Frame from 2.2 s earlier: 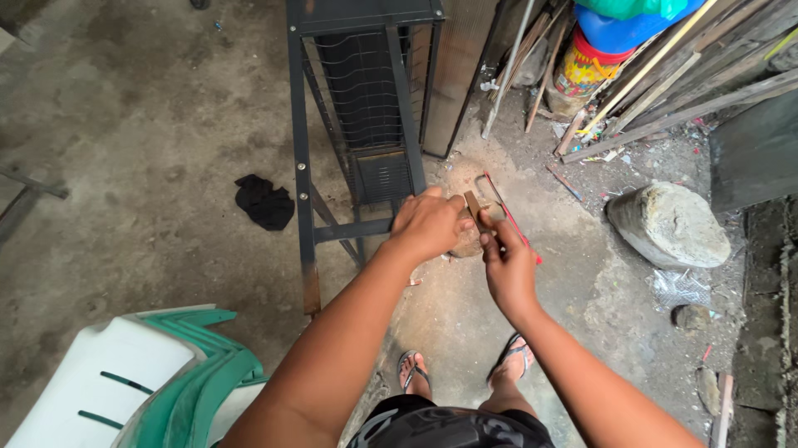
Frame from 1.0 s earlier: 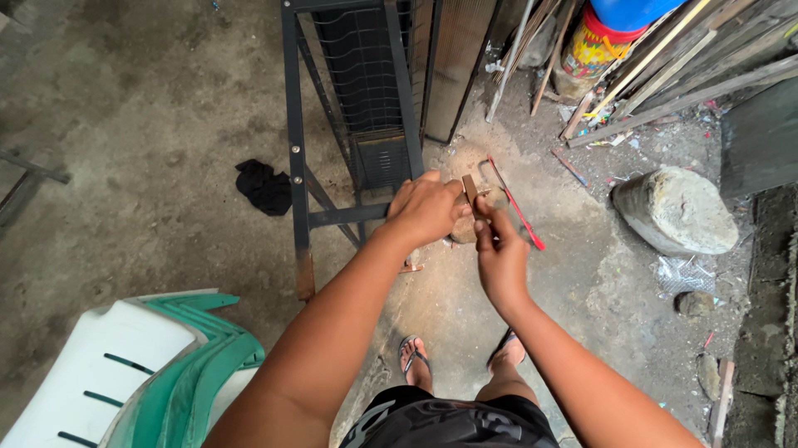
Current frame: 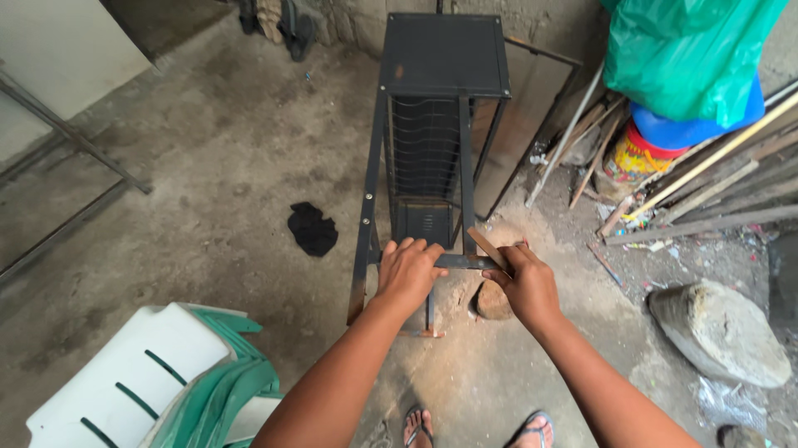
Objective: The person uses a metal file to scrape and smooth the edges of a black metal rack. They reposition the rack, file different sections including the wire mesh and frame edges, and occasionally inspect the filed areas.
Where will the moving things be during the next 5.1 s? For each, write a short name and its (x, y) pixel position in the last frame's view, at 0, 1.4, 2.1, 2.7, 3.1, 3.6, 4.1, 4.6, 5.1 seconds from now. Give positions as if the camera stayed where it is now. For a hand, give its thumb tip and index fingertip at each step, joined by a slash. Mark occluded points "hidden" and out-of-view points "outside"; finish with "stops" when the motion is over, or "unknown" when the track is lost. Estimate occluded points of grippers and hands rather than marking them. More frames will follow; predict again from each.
flat rusty metal file: (490, 251) outside outside outside (421, 3) (426, 14) (430, 25) (424, 132) (424, 114)
black metal dish rack: (426, 162) (426, 64) (408, 37) (373, 30) (379, 35) (388, 40) (404, 44) (416, 50) (404, 32)
left hand: (445, 273)/(440, 255) (381, 0)/outside outside outside outside outside (407, 93)/(415, 85) (407, 62)/(409, 48) (409, 34)/(406, 28)
right hand: (484, 273)/(499, 255) outside outside outside outside/(411, 1) (426, 21)/(429, 19) (421, 26)/(418, 28) (414, 135)/(409, 142) (420, 118)/(416, 124)

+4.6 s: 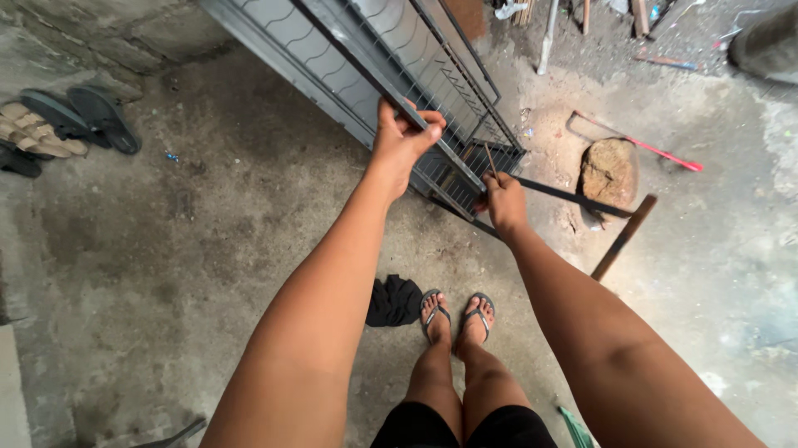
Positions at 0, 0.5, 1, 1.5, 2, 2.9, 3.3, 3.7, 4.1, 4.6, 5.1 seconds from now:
flat rusty metal file: (490, 163) (487, 150) (438, 155) (390, 160) (370, 197) (418, 193) (560, 177) (588, 172) (589, 172) (582, 178) (586, 190)
black metal dish rack: (393, 81) (366, 79) (349, 119) (341, 181) (344, 205) (361, 208) (355, 226) (380, 212) (383, 198) (373, 198) (378, 206)
left hand: (438, 128)/(412, 100) (415, 90)/(395, 83) (352, 109)/(333, 105) (299, 174)/(294, 178) (299, 226)/(306, 229) (359, 230)/(353, 237) (519, 202)/(507, 181) (548, 196)/(534, 158) (577, 191)/(543, 130) (558, 189)/(538, 171) (565, 183)/(537, 173)
right hand: (486, 180)/(480, 188) (492, 162)/(488, 170) (461, 142)/(463, 147) (403, 167)/(410, 168) (374, 201)/(395, 202) (416, 203)/(430, 205) (569, 197)/(566, 193) (595, 193)/(598, 181) (597, 191)/(595, 199) (591, 189)/(584, 216) (591, 195)/(586, 222)

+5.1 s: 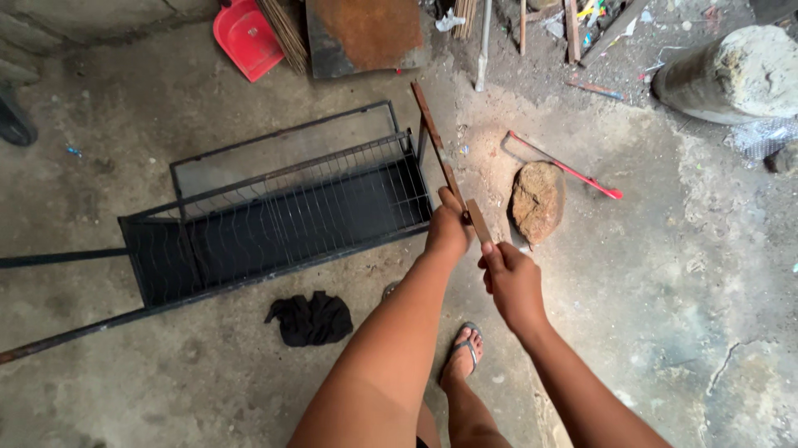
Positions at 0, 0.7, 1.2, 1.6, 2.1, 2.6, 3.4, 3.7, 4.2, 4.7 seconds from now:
flat rusty metal file: (480, 225) (483, 227) (475, 205) (471, 191) (511, 197) (469, 196) (467, 204) (460, 190) (468, 212) (472, 207)
left hand: (475, 207)/(450, 194) (475, 205)/(447, 181) (472, 195)/(450, 181) (471, 200)/(449, 187) (474, 202)/(448, 184) (478, 199)/(451, 189) (471, 198)/(452, 191) (464, 188)/(459, 196) (469, 197)/(450, 195) (462, 182)/(463, 199)
right hand: (484, 232)/(480, 256) (485, 227)/(482, 254) (488, 233)/(485, 260) (481, 213)/(478, 243) (514, 212)/(502, 233) (483, 227)/(480, 211) (482, 224)/(471, 207) (474, 219)/(470, 224) (478, 228)/(469, 211) (479, 231)/(481, 214)

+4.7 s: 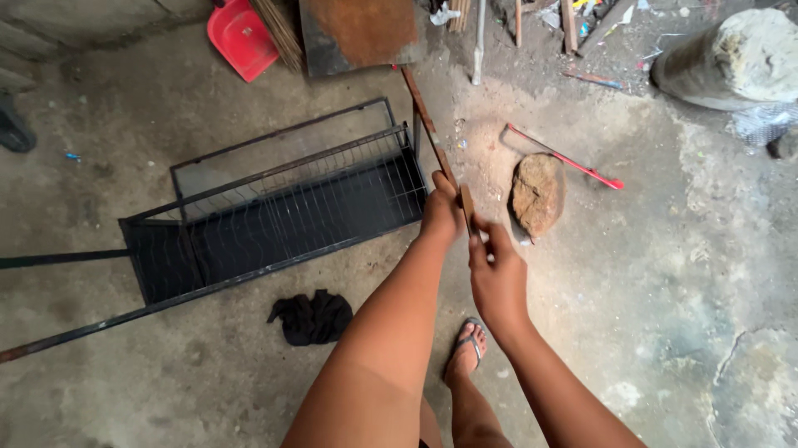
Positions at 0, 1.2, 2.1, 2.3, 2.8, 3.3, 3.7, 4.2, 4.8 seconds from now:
flat rusty metal file: (469, 212) (564, 234) (627, 351) (640, 355) (626, 322) (557, 312) (549, 324) (559, 317) (528, 309)
left hand: (459, 184)/(460, 201) (472, 226)/(449, 185) (647, 427)/(653, 411) (672, 441)/(677, 428) (624, 380)/(631, 368) (537, 383)/(548, 359) (550, 429)/(553, 429) (557, 426)/(560, 415) (554, 426)/(556, 424)
right hand: (476, 235)/(478, 218) (561, 273)/(563, 271) (629, 382)/(642, 435) (639, 387)/(652, 441) (611, 345)/(608, 368) (555, 338)/(548, 351) (553, 364)/(545, 381) (555, 351)/(554, 380) (539, 354)/(550, 382)

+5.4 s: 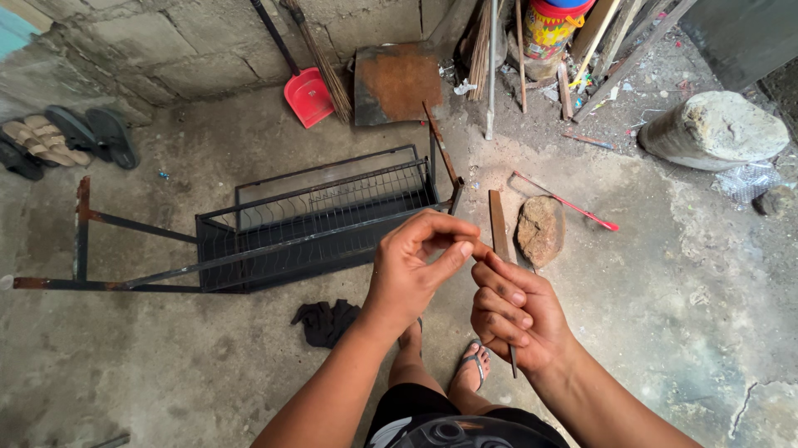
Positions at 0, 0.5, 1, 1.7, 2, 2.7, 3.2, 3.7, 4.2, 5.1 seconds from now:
flat rusty metal file: (499, 229) (436, 193) (299, 128) (265, 132) (343, 120) (477, 186) (466, 206) (475, 202) (474, 186) (488, 193)
black metal dish rack: (319, 227) (319, 227) (319, 227) (319, 227) (319, 227) (317, 217) (320, 219) (325, 210) (338, 192) (343, 182)
left hand: (467, 246)/(470, 234) (393, 204)/(404, 208) (262, 171)/(279, 178) (233, 164)/(246, 167) (289, 148)/(297, 154) (452, 219)/(430, 195) (459, 225)/(451, 228) (460, 222)/(453, 222) (466, 209)/(458, 202) (453, 191)/(454, 179)
right hand: (497, 254)/(481, 250) (429, 215)/(435, 231) (295, 155)/(299, 167) (265, 154)/(290, 167) (344, 135)/(347, 149) (494, 200)/(491, 191) (480, 213)/(492, 219) (485, 214)/(495, 223) (472, 208)/(474, 210) (487, 207)/(480, 215)

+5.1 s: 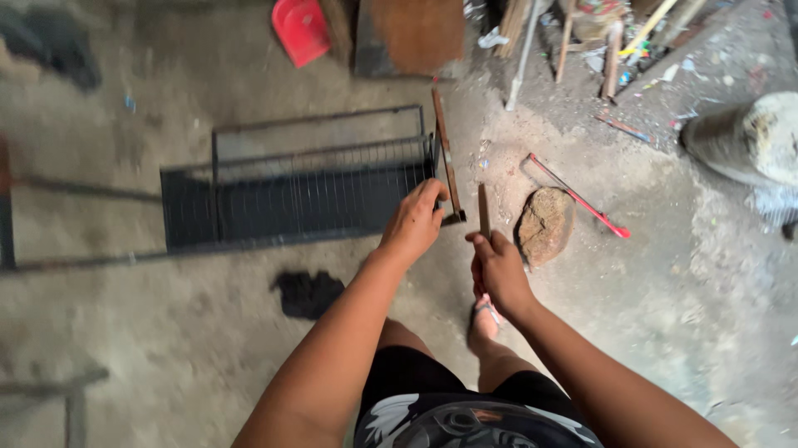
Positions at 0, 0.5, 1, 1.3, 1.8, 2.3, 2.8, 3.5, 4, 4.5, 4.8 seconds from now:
flat rusty metal file: (484, 215) (467, 224) (466, 238) (471, 242) (458, 231) (467, 219) (470, 219) (474, 224) (482, 226) (472, 219) (460, 221)
black metal dish rack: (303, 193) (278, 185) (312, 198) (313, 191) (341, 150) (341, 146) (346, 156) (344, 149) stops
left hand: (442, 209)/(445, 194) (425, 216)/(451, 196) (448, 221)/(452, 213) (446, 218)/(451, 210) (448, 220)/(450, 210) (447, 214)/(448, 207) stops
right hand: (480, 235)/(471, 239) (468, 245)/(445, 244) (461, 254)/(443, 257) (464, 257)/(443, 261) (449, 244)/(428, 240) (453, 233)/(431, 228) (452, 230)/(431, 225) (448, 232)/(443, 241) (449, 236)/(455, 238) (442, 232)/(445, 242) (436, 236)/(441, 241)

